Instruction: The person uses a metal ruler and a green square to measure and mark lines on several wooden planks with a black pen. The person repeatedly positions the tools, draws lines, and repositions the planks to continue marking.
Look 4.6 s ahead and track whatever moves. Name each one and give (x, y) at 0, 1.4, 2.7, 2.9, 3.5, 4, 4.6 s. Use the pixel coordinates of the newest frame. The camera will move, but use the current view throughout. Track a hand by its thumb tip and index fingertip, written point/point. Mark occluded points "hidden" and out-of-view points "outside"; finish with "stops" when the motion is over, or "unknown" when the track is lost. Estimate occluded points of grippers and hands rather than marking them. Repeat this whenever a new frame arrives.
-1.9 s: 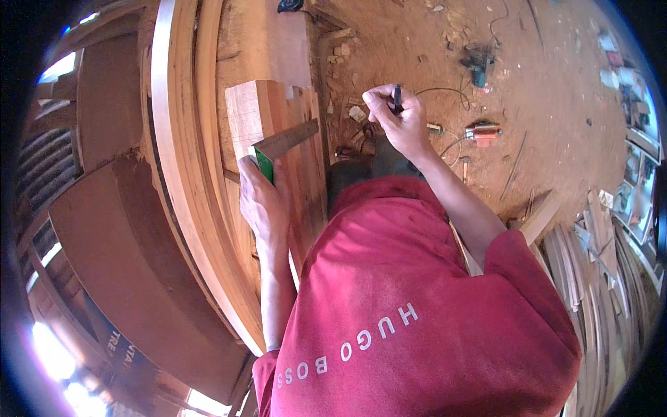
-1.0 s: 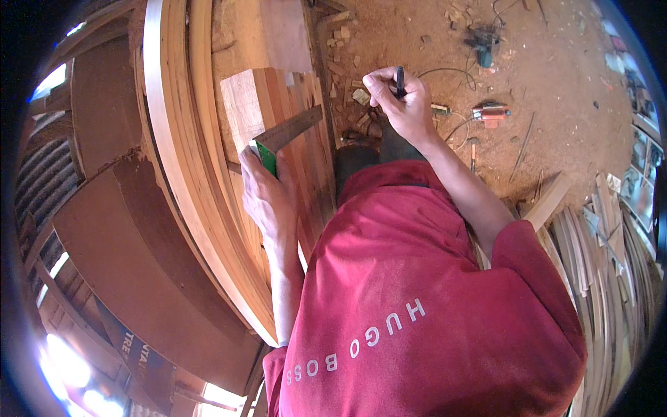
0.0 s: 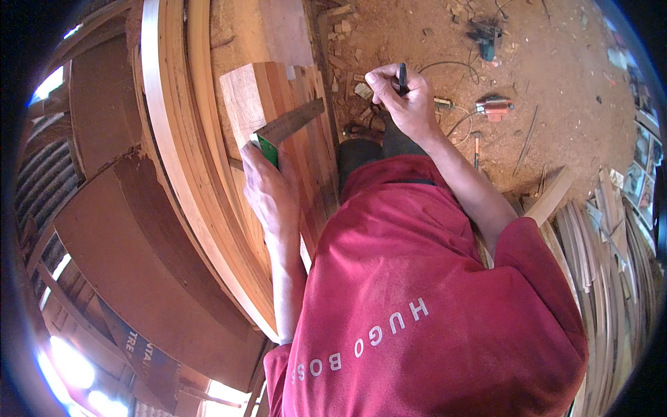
black pen: (402, 78) (380, 83) (347, 89) (344, 91) (347, 90) (342, 90) (340, 92)
right hand: (369, 79)/(368, 79) (368, 57)/(350, 74) (332, 86)/(328, 91) (329, 89)/(326, 92) (334, 86)/(328, 90) (330, 89)/(324, 92) (325, 92)/(322, 94)

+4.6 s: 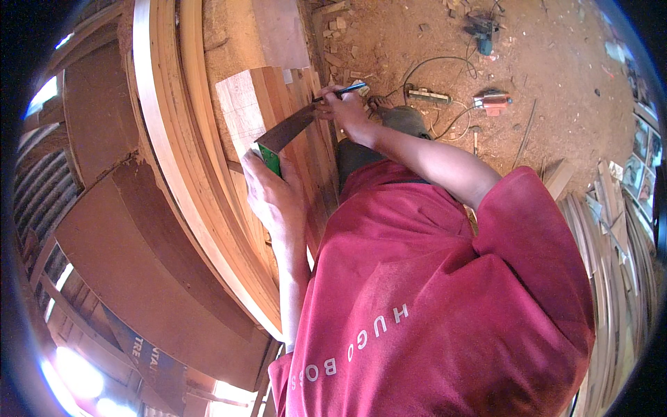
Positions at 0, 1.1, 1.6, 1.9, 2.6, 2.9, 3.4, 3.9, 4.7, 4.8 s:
black pen: (339, 92) (307, 97) (356, 63) (358, 63) (357, 64) (357, 66) (355, 67) (355, 67) (344, 87) (343, 87)
right hand: (324, 93)/(321, 94) (279, 102)/(266, 113) (333, 58)/(318, 63) (334, 57)/(320, 61) (335, 60)/(321, 66) (334, 61)/(320, 68) (330, 63)/(318, 68) (331, 66)/(321, 70) (326, 85)/(325, 85) (326, 85)/(324, 87)

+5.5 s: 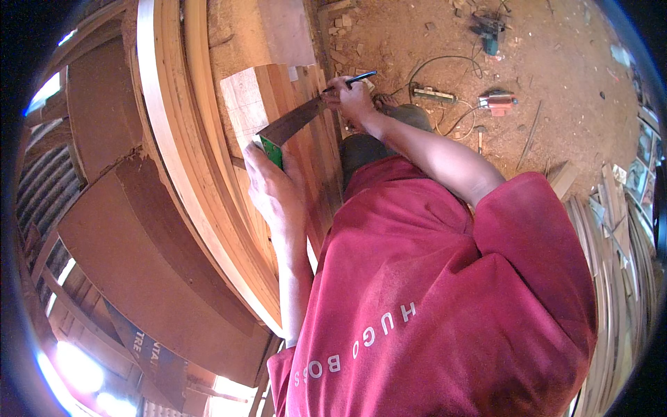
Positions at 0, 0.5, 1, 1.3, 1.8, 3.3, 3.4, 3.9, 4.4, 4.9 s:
metal try square with green handle: (285, 127) (286, 126) (286, 127) (285, 126) (286, 126) (276, 106) stops
black pen: (349, 81) (349, 83) (339, 89) (347, 83) (332, 87) (370, 44) (370, 45) (367, 44) (361, 45) (353, 69)
left hand: (286, 147)/(256, 145) (287, 146)/(258, 143) (286, 147)/(257, 143) (284, 148)/(260, 147) (287, 146)/(259, 146) (277, 127)/(250, 123) stops
right hand: (334, 82)/(331, 84) (332, 82)/(329, 84) (322, 89)/(319, 93) (330, 82)/(324, 86) (309, 92)/(304, 97) (348, 35)/(329, 41) (349, 37)/(331, 43) (345, 36)/(328, 43) (340, 37)/(322, 45) (334, 67)/(333, 69)

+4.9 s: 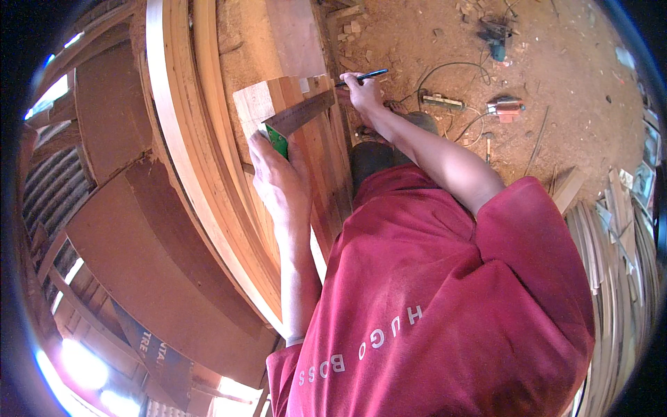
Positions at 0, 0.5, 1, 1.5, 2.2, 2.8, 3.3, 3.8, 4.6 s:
metal try square with green handle: (290, 119) (288, 119) (289, 120) (290, 119) (288, 121) (289, 120) (283, 122) (290, 118) (418, 209)
black pen: (362, 78) (356, 80) (353, 82) (354, 78) (352, 80) (346, 83) (326, 87) (366, 38) (473, 107)
left hand: (292, 138)/(262, 134) (292, 139)/(263, 134) (291, 139)/(261, 135) (292, 139)/(262, 134) (293, 139)/(261, 135) (292, 139)/(260, 134) (291, 139)/(263, 135) (294, 138)/(267, 136) (421, 237)/(403, 219)
right hand: (343, 76)/(342, 78) (338, 77)/(337, 78) (337, 77)/(337, 78) (336, 78)/(333, 81) (336, 79)/(333, 80) (326, 82)/(322, 85) (299, 94)/(293, 96) (339, 34)/(325, 36) (471, 116)/(473, 115)

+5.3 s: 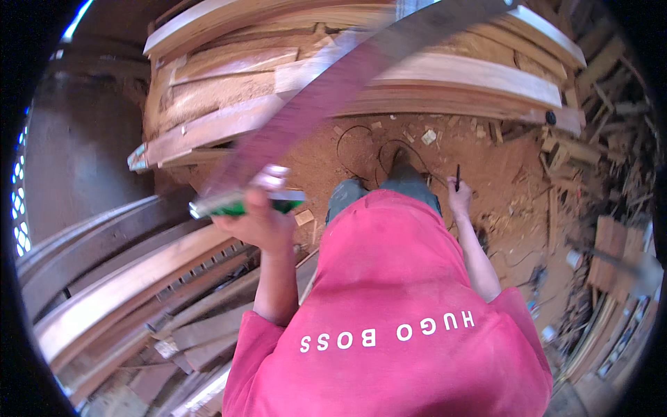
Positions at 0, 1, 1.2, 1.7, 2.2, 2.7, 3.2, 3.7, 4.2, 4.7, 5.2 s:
metal try square with green handle: (287, 127) (286, 179) (282, 159) (268, 148) (301, 110) (335, 82) (342, 82) (336, 86) (337, 81) (341, 75) (341, 73)
black pen: (457, 177) (370, 130) (357, 131) (339, 127) (348, 122) (378, 118) (387, 113) stops
left hand: (250, 193)/(249, 182) (298, 173)/(303, 162) (295, 153)/(301, 144) (286, 146)/(289, 137) (308, 131)/(311, 124) (339, 114)/(338, 111) (341, 109)/(345, 108) stops
right hand: (450, 179)/(450, 180) (360, 133)/(359, 136) (347, 134)/(345, 133) (334, 129)/(327, 118) (340, 128)/(335, 120) (363, 115)/(364, 109) (369, 110)/(373, 105) stops

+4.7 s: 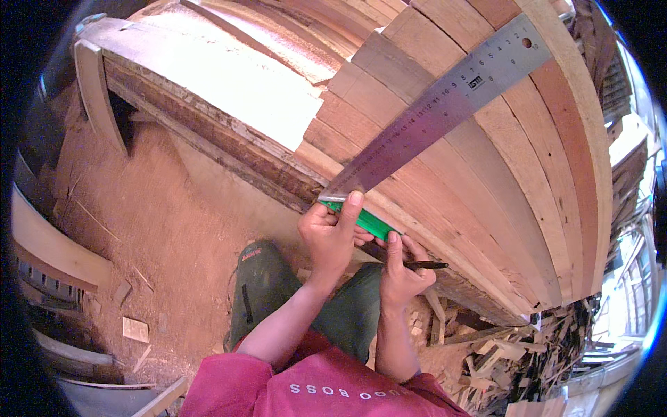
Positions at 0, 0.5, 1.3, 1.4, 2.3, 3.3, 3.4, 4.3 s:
metal try square with green handle: (406, 138) (407, 136) (414, 146) (417, 147) (412, 146) stops
black pen: (422, 265) (419, 268) (430, 269) stops

